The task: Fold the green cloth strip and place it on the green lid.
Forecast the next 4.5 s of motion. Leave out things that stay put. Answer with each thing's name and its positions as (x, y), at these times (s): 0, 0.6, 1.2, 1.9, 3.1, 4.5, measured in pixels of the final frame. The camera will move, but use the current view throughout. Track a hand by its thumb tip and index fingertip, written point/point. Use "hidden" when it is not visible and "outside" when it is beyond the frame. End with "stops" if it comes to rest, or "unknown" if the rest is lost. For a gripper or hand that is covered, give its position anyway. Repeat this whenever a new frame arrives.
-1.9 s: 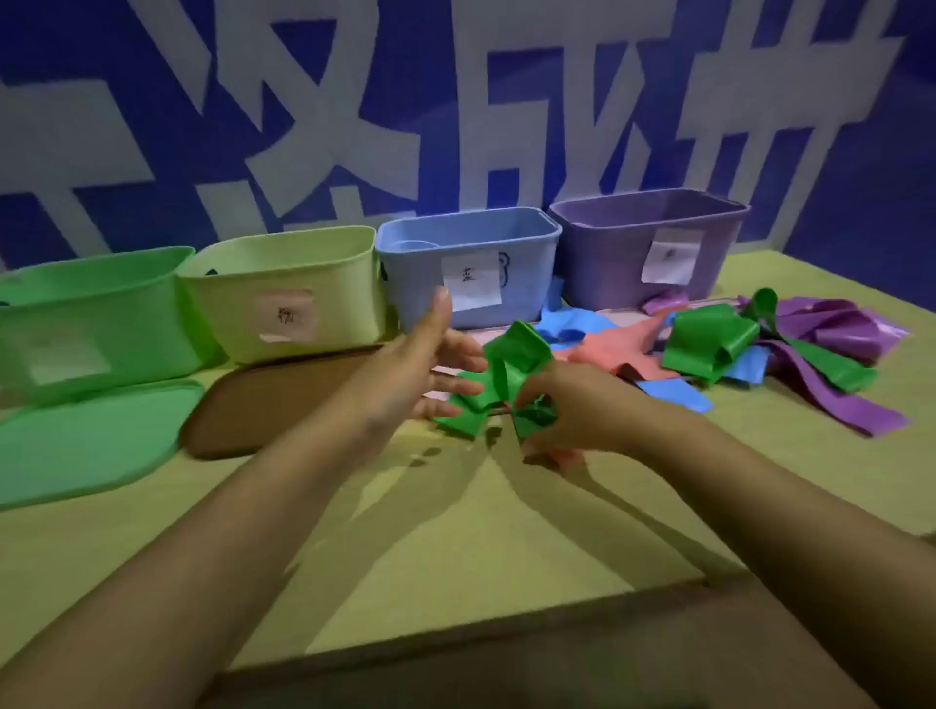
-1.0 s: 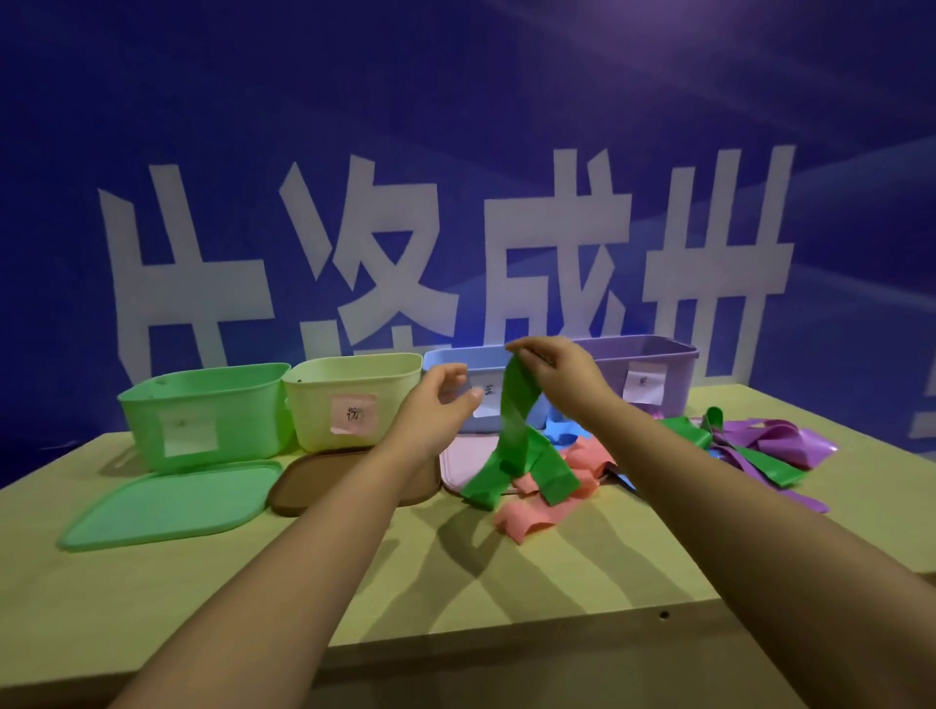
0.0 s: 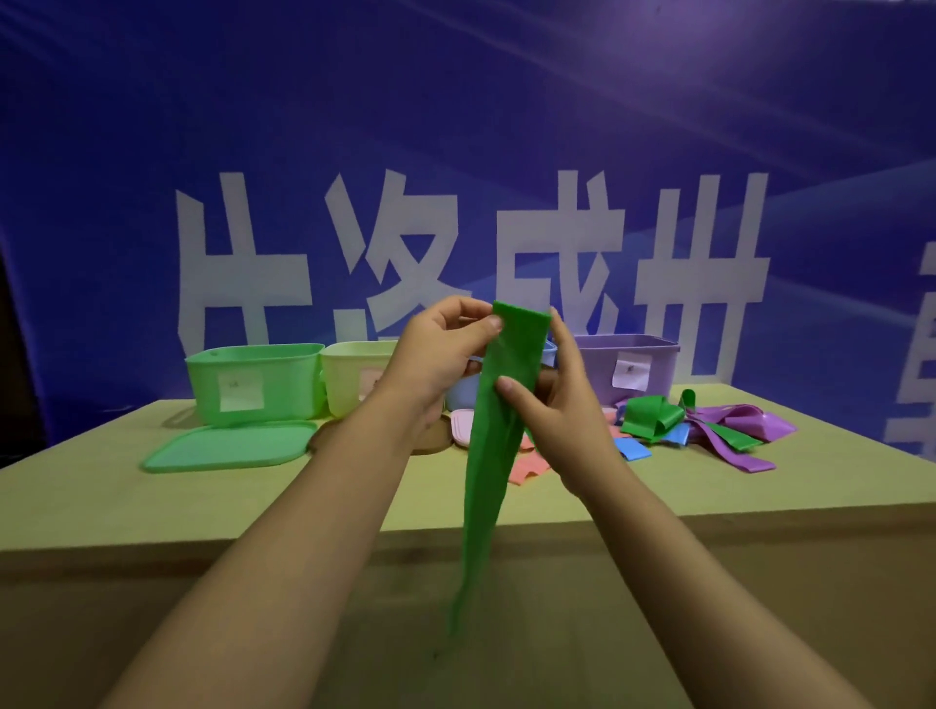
green cloth strip: (490, 453) (477, 503) (466, 500) (445, 499) (479, 514) (476, 659)
green cloth strip: (533, 423) (533, 423) (533, 423) (533, 423) (538, 367) (521, 634)
left hand: (499, 319)/(502, 317) (474, 358)/(475, 355) (444, 363)/(438, 356) (427, 393)/(445, 380) (451, 410)/(477, 399) (480, 513)/(501, 492)
right hand: (497, 379)/(551, 306) (470, 560)/(460, 542) (475, 639)/(466, 618) (553, 454)/(554, 463) (554, 269)/(561, 262) (505, 508)/(519, 475)

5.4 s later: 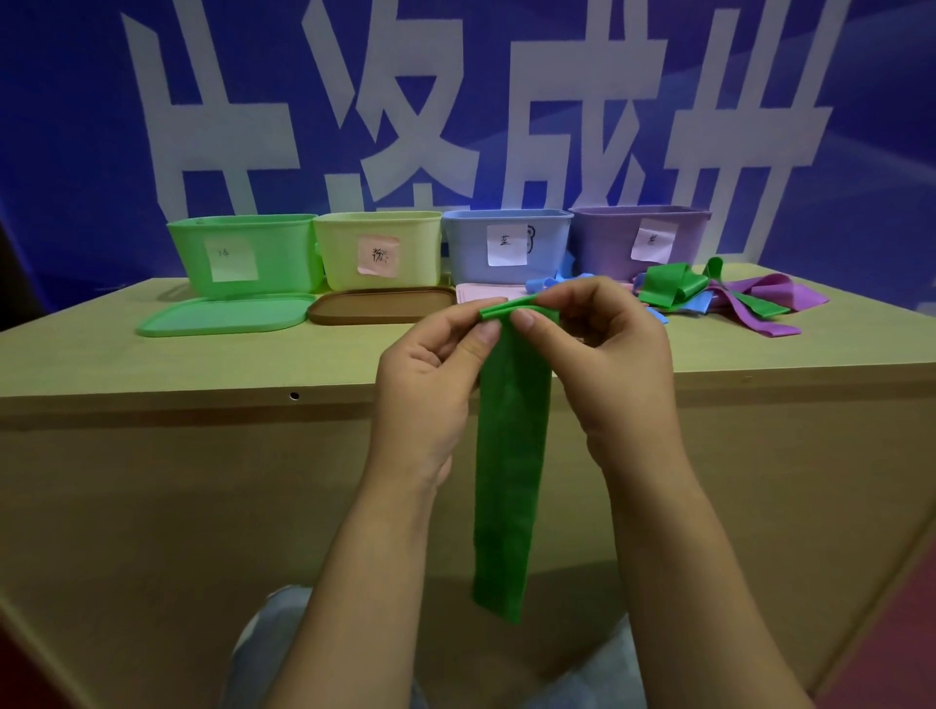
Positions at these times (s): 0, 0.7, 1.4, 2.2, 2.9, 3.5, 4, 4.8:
green cloth strip: (510, 460) (511, 466) (516, 447) (482, 433) (476, 369) (479, 337) (493, 297) (524, 322)
green cloth strip: (510, 460) (512, 466) (516, 447) (482, 433) (476, 369) (479, 337) (494, 295) (527, 319)
left hand: (489, 327)/(500, 300) (505, 331)/(526, 309) (502, 323)/(514, 286) (497, 270)/(510, 267) (470, 194)/(484, 194) (462, 184)/(478, 181) (483, 159)/(495, 156) (517, 228)/(527, 226)
right hand: (511, 315)/(537, 303) (511, 319)/(537, 309) (514, 303)/(539, 267) (496, 407)/(464, 398) (472, 489)/(452, 464) (492, 478)/(466, 472) (497, 445)/(471, 428) (664, 308)/(662, 307)

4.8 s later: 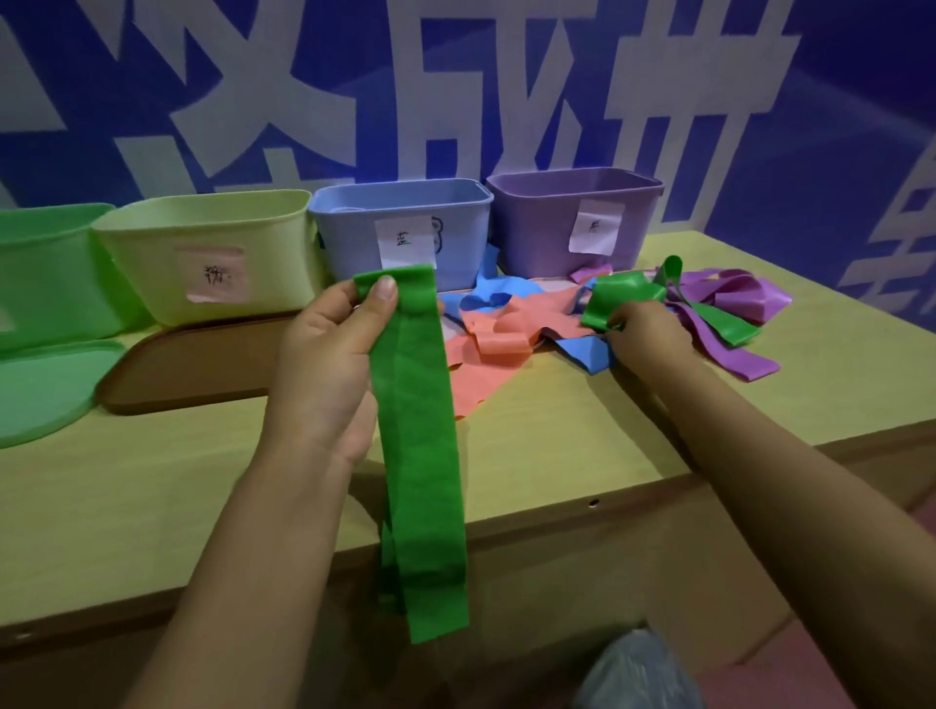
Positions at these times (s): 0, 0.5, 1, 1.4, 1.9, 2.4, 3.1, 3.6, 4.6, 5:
green cloth strip: (420, 453) (426, 460) (390, 448) (325, 445) (174, 540) (264, 488) (259, 486) (271, 495) (255, 487) (274, 468)
green cloth strip: (423, 453) (427, 460) (392, 448) (329, 445) hidden hidden hidden hidden hidden hidden
green cloth strip: (617, 297) (619, 270) (572, 166) (360, 423) (148, 560) (245, 489) (241, 485) (253, 495) (238, 489) (260, 470)
left hand: (395, 286)/(412, 281) (409, 289)/(418, 282) (340, 244)/(352, 231) (290, 235)/(308, 227) (179, 320)/(186, 272) (223, 343)/(273, 317) (265, 366)/(271, 315) (260, 364)/(258, 295) (253, 307)/(278, 289) (265, 245)/(327, 244)
right hand: (616, 334)/(613, 329) (623, 200)/(619, 201) outside (349, 26)/(316, 3) (229, 317)/(219, 304) (272, 350)/(279, 346) (287, 343)/(285, 342) (286, 364)/(313, 351) (277, 360)/(317, 255) (294, 425)/(264, 413)

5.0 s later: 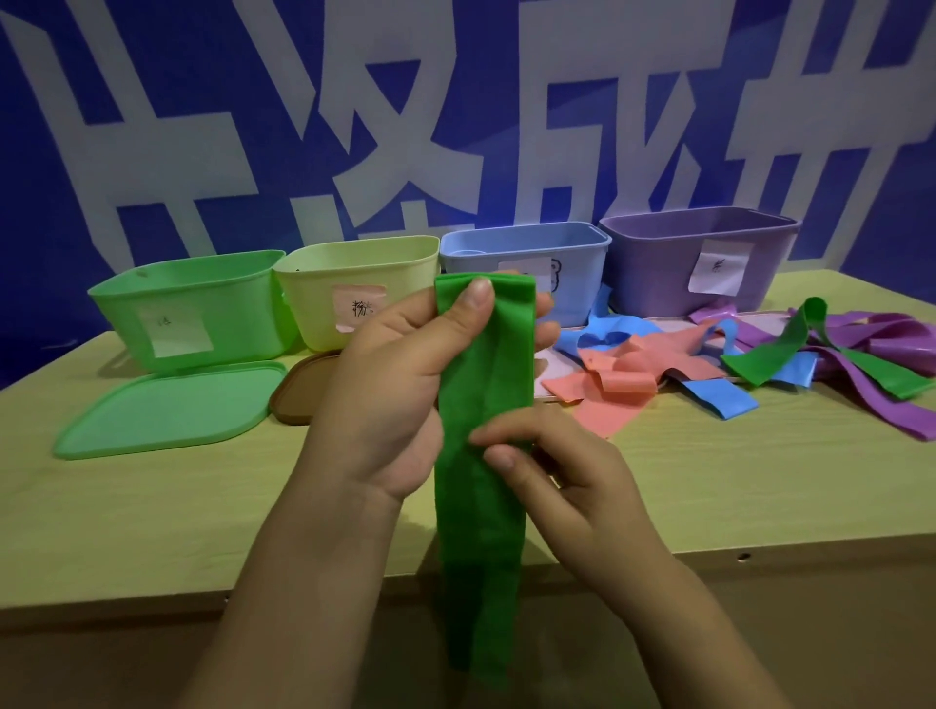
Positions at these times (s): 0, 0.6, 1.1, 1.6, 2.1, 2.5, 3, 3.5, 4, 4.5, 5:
green cloth strip: (477, 479) (475, 416) (472, 379) (470, 367) (521, 411) (611, 449) (631, 486) (624, 499) (602, 482) (508, 472) (497, 488)
green cloth strip: (477, 479) (475, 416) (472, 379) (470, 367) (521, 411) (611, 449) (631, 486) (624, 499) (602, 482) (508, 472) hidden
green cloth strip: (807, 322) (807, 322) (807, 322) (807, 322) (807, 322) (807, 322) (808, 329) (815, 327) (718, 259) (626, 277) (447, 521)
left hand: (487, 292)/(526, 290) (447, 185)/(482, 185) (426, 96)/(471, 98) (422, 93)/(461, 96) (493, 179)/(529, 181) (583, 259)/(632, 260) (601, 337)/(669, 341) (609, 342)/(637, 333) (568, 331)/(534, 267) (480, 286)/(485, 249) (425, 314)/(380, 218)
right hand: (485, 444)/(463, 431) (471, 530)/(444, 524) (455, 578)/(422, 551) (477, 642)/(461, 619) (559, 683)/(525, 628) (804, 385)/(791, 381) (895, 394)/(890, 368) (892, 267)/(884, 250) (830, 90)/(815, 72) outside (442, 315)/(416, 199)

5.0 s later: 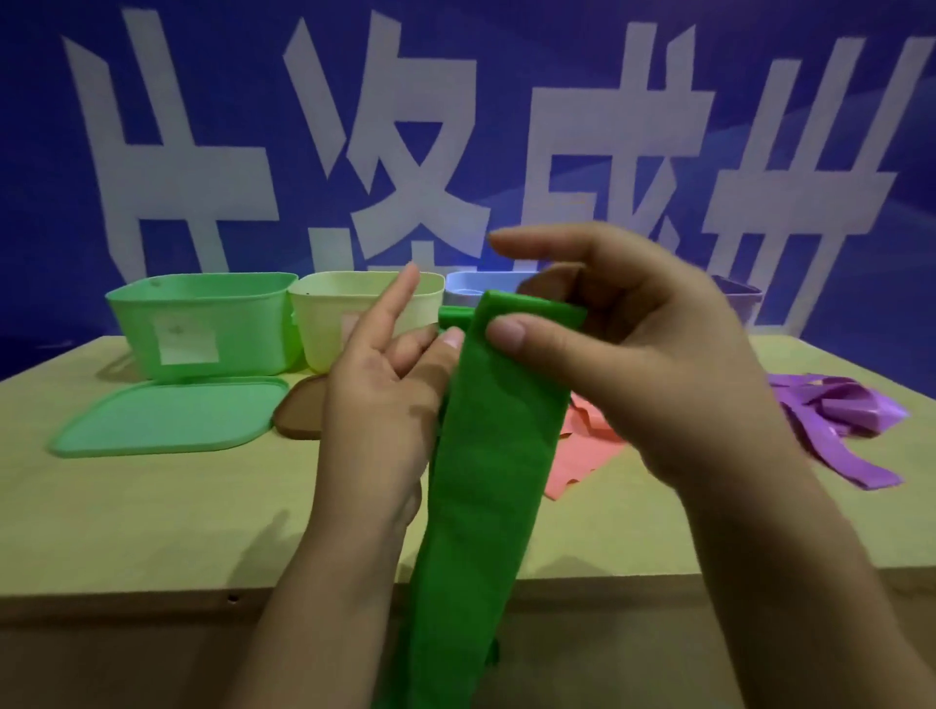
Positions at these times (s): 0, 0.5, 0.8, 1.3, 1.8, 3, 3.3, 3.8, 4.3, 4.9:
green cloth strip: (514, 490) (503, 501) (517, 500) (520, 502) (511, 496) (468, 456) (440, 443) (417, 388) (353, 382) (197, 380)
green cloth strip: (483, 504) (514, 488) (522, 478) (526, 481) (517, 477) (473, 452) (442, 442) (418, 387) (354, 382) (196, 379)
left hand: (459, 340)/(432, 260) (488, 393)/(508, 365) (493, 393)/(519, 370) (509, 398)/(522, 364) (482, 382)/(505, 363) (487, 278)/(515, 273) (445, 237)/(473, 231) (384, 186)/(417, 187) (242, 270)/(262, 268) (44, 362)/(53, 350)
right hand: (497, 339)/(488, 254) (503, 405)/(542, 300) (521, 403)/(555, 303) (514, 406)/(550, 312) (536, 375)/(549, 380) (459, 451)/(442, 436) (400, 503)/(371, 492) (406, 500)/(368, 480) (437, 444)/(416, 427) (305, 381)/(320, 356)

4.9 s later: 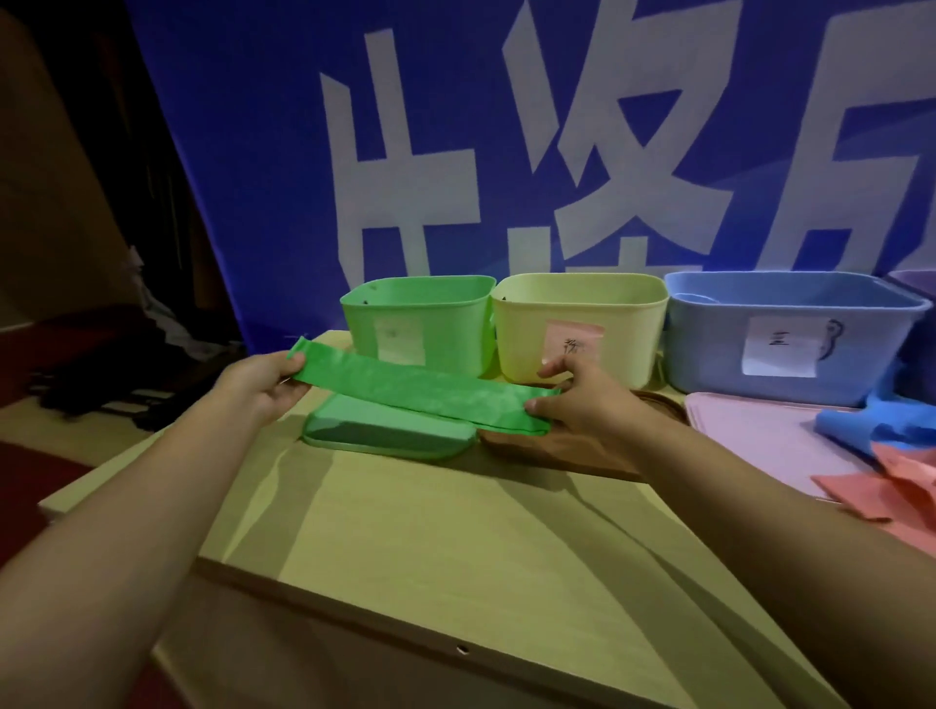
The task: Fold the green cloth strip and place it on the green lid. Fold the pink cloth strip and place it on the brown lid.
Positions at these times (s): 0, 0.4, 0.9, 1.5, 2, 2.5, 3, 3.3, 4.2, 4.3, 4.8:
green cloth strip: (421, 392) (376, 407) (376, 423) (384, 428) stops
green cloth strip: (421, 392) (376, 407) (376, 423) (384, 428) stops
pink cloth strip: (899, 512) (899, 512) (899, 512) (899, 512) (909, 529) (891, 534) outside (844, 487) (686, 503) (689, 499) (728, 541)
left hand: (304, 363)/(311, 354) (276, 388)/(269, 388) (288, 403)/(264, 394) (503, 391)/(493, 345) (767, 541)/(780, 483) outside outside outside (694, 306)/(766, 274) (688, 313)/(758, 277) (742, 403)/(812, 351)
right hand: (525, 404)/(537, 376) (450, 405)/(466, 377) (457, 413)/(454, 400) (521, 447)/(530, 402) (846, 587)/(845, 572) outside outside outside outside outside outside

